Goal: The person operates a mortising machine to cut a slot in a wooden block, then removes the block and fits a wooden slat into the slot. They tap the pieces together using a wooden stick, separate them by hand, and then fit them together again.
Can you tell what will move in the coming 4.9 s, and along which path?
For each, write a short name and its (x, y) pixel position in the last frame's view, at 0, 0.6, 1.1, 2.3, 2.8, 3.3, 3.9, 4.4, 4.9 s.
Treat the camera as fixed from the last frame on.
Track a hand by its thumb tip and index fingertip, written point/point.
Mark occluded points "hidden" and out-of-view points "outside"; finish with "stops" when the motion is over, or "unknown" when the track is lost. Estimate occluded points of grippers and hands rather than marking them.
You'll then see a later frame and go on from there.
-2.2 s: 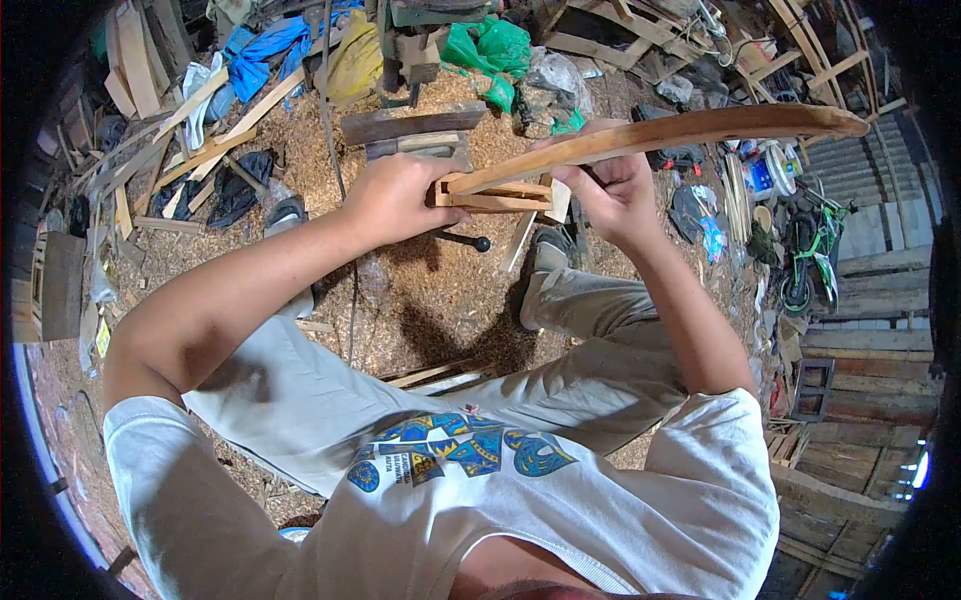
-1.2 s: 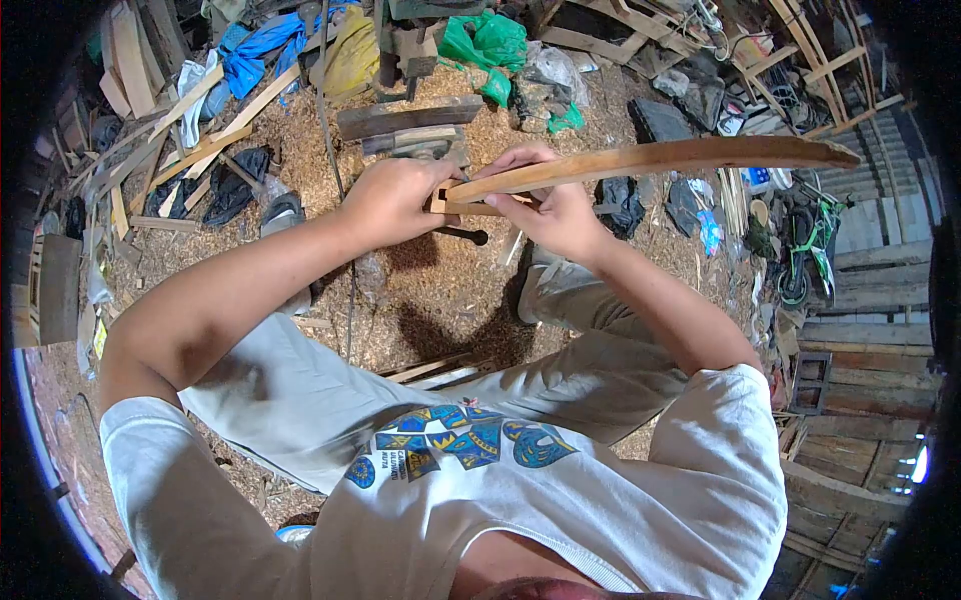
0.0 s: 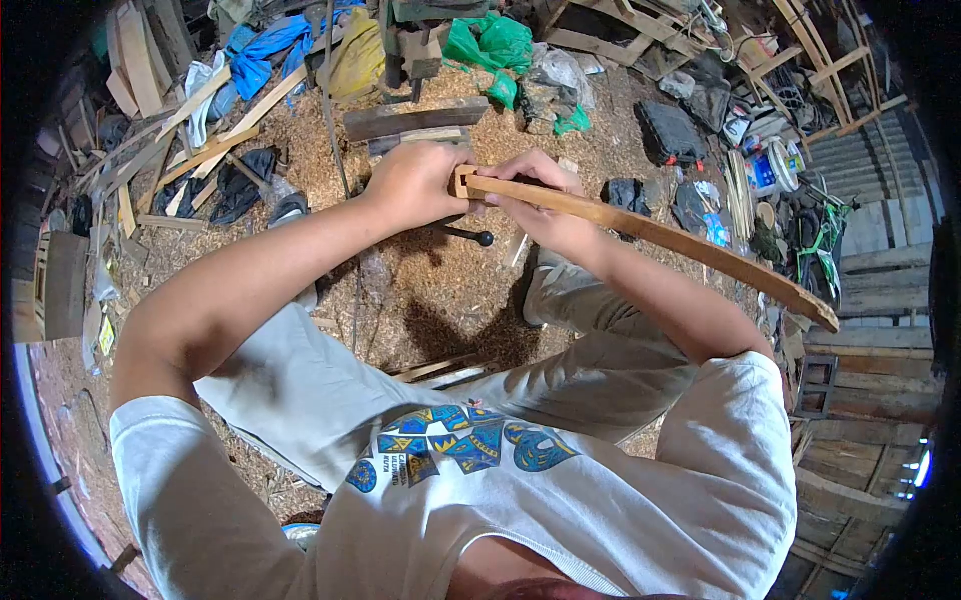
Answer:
slotted wooden block: (471, 183) (483, 195) (462, 204) (357, 194) (319, 188) (348, 179) (372, 194) (384, 191) (405, 218)
long wooden stick: (653, 232) (659, 157) (610, 113) (426, 155) (433, 171) (430, 204) (495, 169) (464, 183) (461, 203)
left hand: (480, 209)/(466, 175) (475, 216)/(466, 190) (443, 228)/(443, 189) (355, 213)/(330, 180) (320, 198)/(301, 162) (335, 212)/(319, 169) (376, 223)/(354, 173) (398, 220)/(381, 167) (414, 243)/(403, 188)
right hand: (492, 196)/(500, 181) (499, 200)/(514, 179) (502, 237)/(501, 216) (524, 225)/(515, 207) (517, 231)/(502, 192) (511, 227)/(486, 189) (521, 209)/(516, 174) (508, 213)/(481, 171) (502, 235)/(478, 192)

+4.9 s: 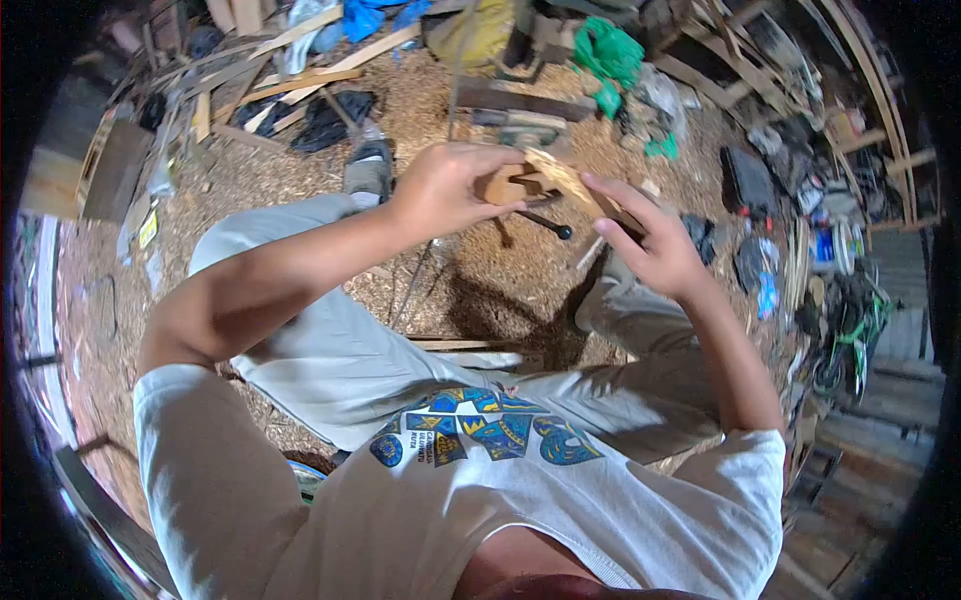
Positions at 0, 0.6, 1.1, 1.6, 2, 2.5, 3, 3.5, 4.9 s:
slotted wooden block: (517, 184) (522, 180) (518, 179) (583, 170) (599, 181) (606, 195) (618, 232) (628, 225) (584, 170)
long wooden stick: (574, 186) (569, 212) (581, 184) (709, 186) (694, 171) (715, 162) (723, 149) (715, 138) (734, 264)
left hand: (519, 210)/(522, 156) (511, 216)/(520, 160) (514, 202)/(515, 154) (564, 197)/(572, 148) (588, 202)/(593, 159) (598, 203)/(603, 160) (611, 222)/(611, 181) (622, 211)/(618, 153) (580, 213)/(575, 155)
right hand: (604, 226)/(592, 181) (599, 237)/(583, 203) (603, 224)/(593, 190) (749, 137)/(756, 115) (703, 154)/(701, 142) (762, 151)/(771, 130) (770, 141)/(772, 114) (681, 167)/(712, 111) (635, 220)/(630, 190)

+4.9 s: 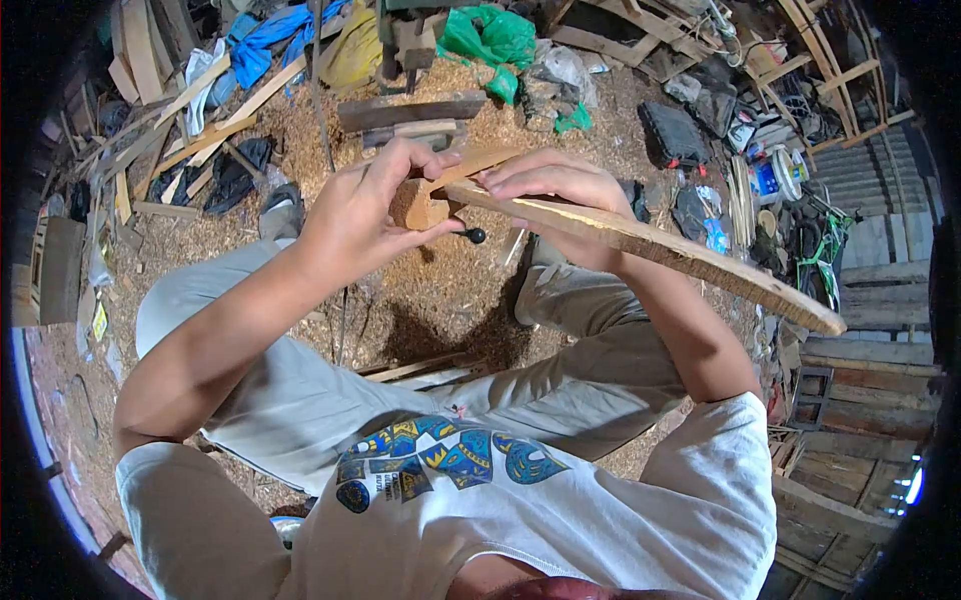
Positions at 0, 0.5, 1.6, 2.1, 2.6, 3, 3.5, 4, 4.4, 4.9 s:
slotted wooden block: (444, 183) (423, 196) (431, 209) (438, 196) (430, 190) (433, 173) (447, 162) (440, 174) (444, 168) (431, 184)
long wooden stick: (643, 243) (613, 266) (650, 200) (670, 217) (648, 142) (606, 123) (663, 166) (667, 140) (677, 182) (673, 175)
left hand: (453, 228)/(427, 170) (424, 238)/(398, 190) (415, 242)/(398, 190) (430, 226)/(413, 177) (379, 132)/(385, 153) (371, 124)/(392, 148) (379, 117)/(387, 152) (418, 201)/(416, 148) (395, 193)/(382, 156) (387, 206)/(378, 175)
right hand: (516, 221)/(497, 192) (488, 237)/(465, 211) (506, 205)/(483, 183) (522, 203)/(499, 174) (521, 214)/(501, 195) (521, 254)/(484, 219) (511, 221)/(477, 196) (509, 230)/(480, 206) (568, 139)/(553, 99) (533, 169)/(527, 154)

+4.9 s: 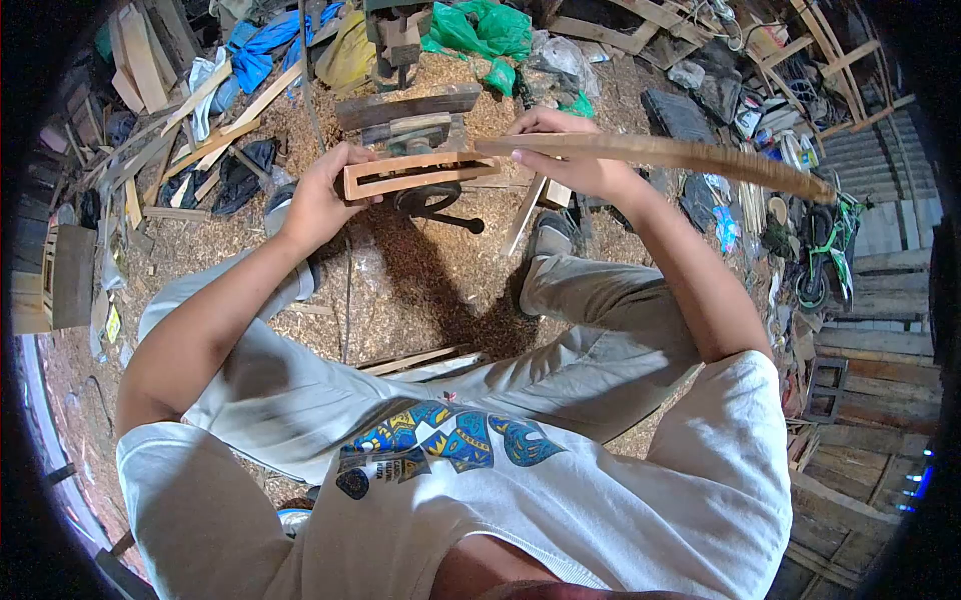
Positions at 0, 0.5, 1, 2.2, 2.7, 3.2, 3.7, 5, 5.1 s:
slotted wooden block: (420, 174) (409, 176) (405, 174) (413, 189) (498, 254) (479, 272) (449, 269) (442, 275) (444, 277)
long wooden stick: (661, 151) (633, 215) (609, 254) (651, 206) (670, 195) (587, 248) (530, 245) (532, 311) (534, 312)
left hand: (379, 197)/(368, 168) (389, 202)/(371, 173) (391, 201)/(370, 172) (401, 218)/(398, 170) (485, 283)/(480, 243) (458, 288)/(455, 260) (432, 281)/(427, 261) (425, 288)/(429, 263) (425, 287)/(431, 264)
right hand: (517, 153)/(512, 138) (483, 191)/(461, 163) (465, 198)/(441, 171) (472, 204)/(455, 182) (542, 261)/(534, 243) (506, 274)/(502, 263) (471, 272)/(465, 258) (471, 289)/(463, 275) (472, 291)/(464, 276)

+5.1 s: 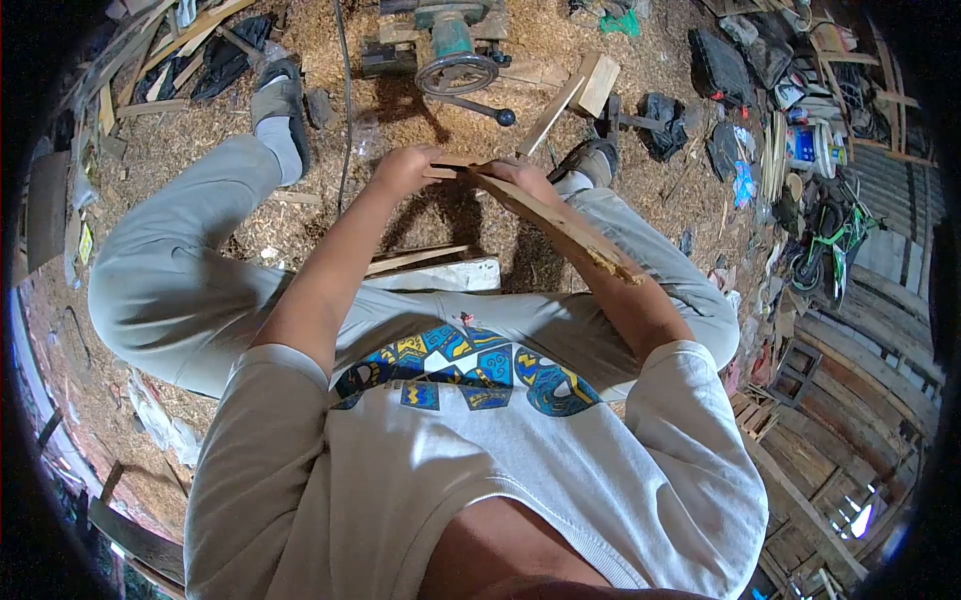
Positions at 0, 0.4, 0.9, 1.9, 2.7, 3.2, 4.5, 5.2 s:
slotted wooden block: (455, 169) (456, 173) (457, 172) (472, 170) (468, 159) (486, 95) (639, 54) outside
long wooden stick: (556, 223) (544, 188) (546, 179) (538, 103) (529, 125) stops
left hand: (432, 178)/(442, 153) (428, 182)/(441, 155) (431, 178)/(442, 155) (428, 178)/(442, 148) (425, 169)/(431, 139) (413, 126)/(423, 79) (525, 18)/(520, 6) (487, 39)/(488, 36)
right hand: (489, 189)/(481, 171) (483, 189)/(477, 172) (485, 186)/(478, 172) (531, 151)/(545, 151) (521, 187)/(528, 161) (553, 134)/(571, 95) (664, 74)/(670, 84) (605, 23)/(605, 4)

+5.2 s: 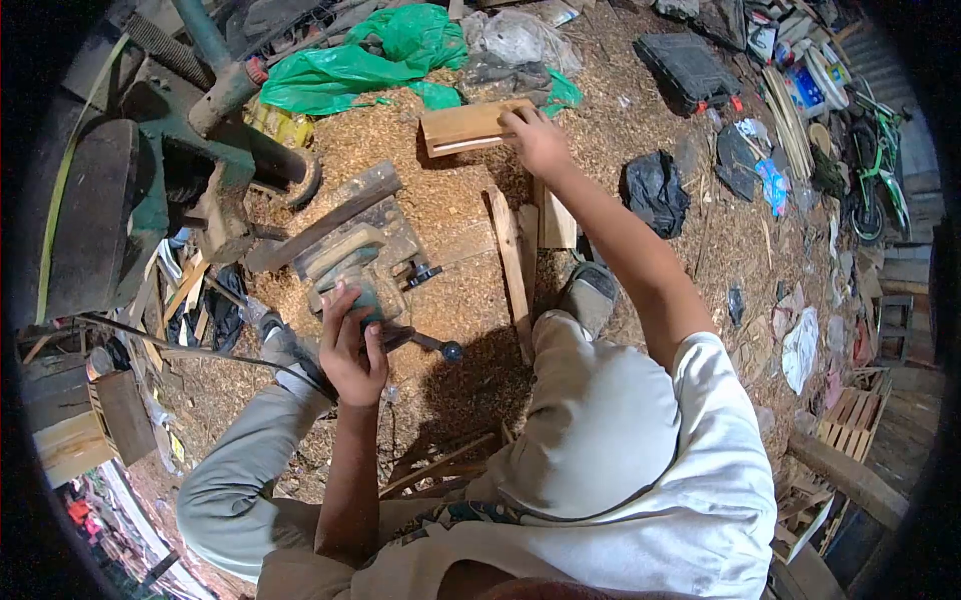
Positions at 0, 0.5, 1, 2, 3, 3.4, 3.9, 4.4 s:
slotted wooden block: (473, 127) (461, 138) (472, 135) (482, 138) (489, 177) (505, 170) (490, 175) (493, 163)
thin wooden slat: (529, 240) (529, 240) (530, 245) (566, 185) (553, 189) (521, 189) (518, 194) (524, 171)
left hand: (368, 323)/(370, 311) (373, 320)/(375, 317) (373, 314)/(374, 312) (470, 126)/(486, 103) (462, 175)/(470, 161) (472, 178)/(477, 162) (446, 177)/(449, 169) (472, 179)/(469, 147)
right hand: (520, 138)/(505, 116) (496, 148)/(491, 117) (520, 217)/(520, 192) (603, 184)/(609, 171) (593, 213)/(592, 184) (556, 228)/(553, 197) (545, 222)/(535, 202) (545, 189)/(543, 161)

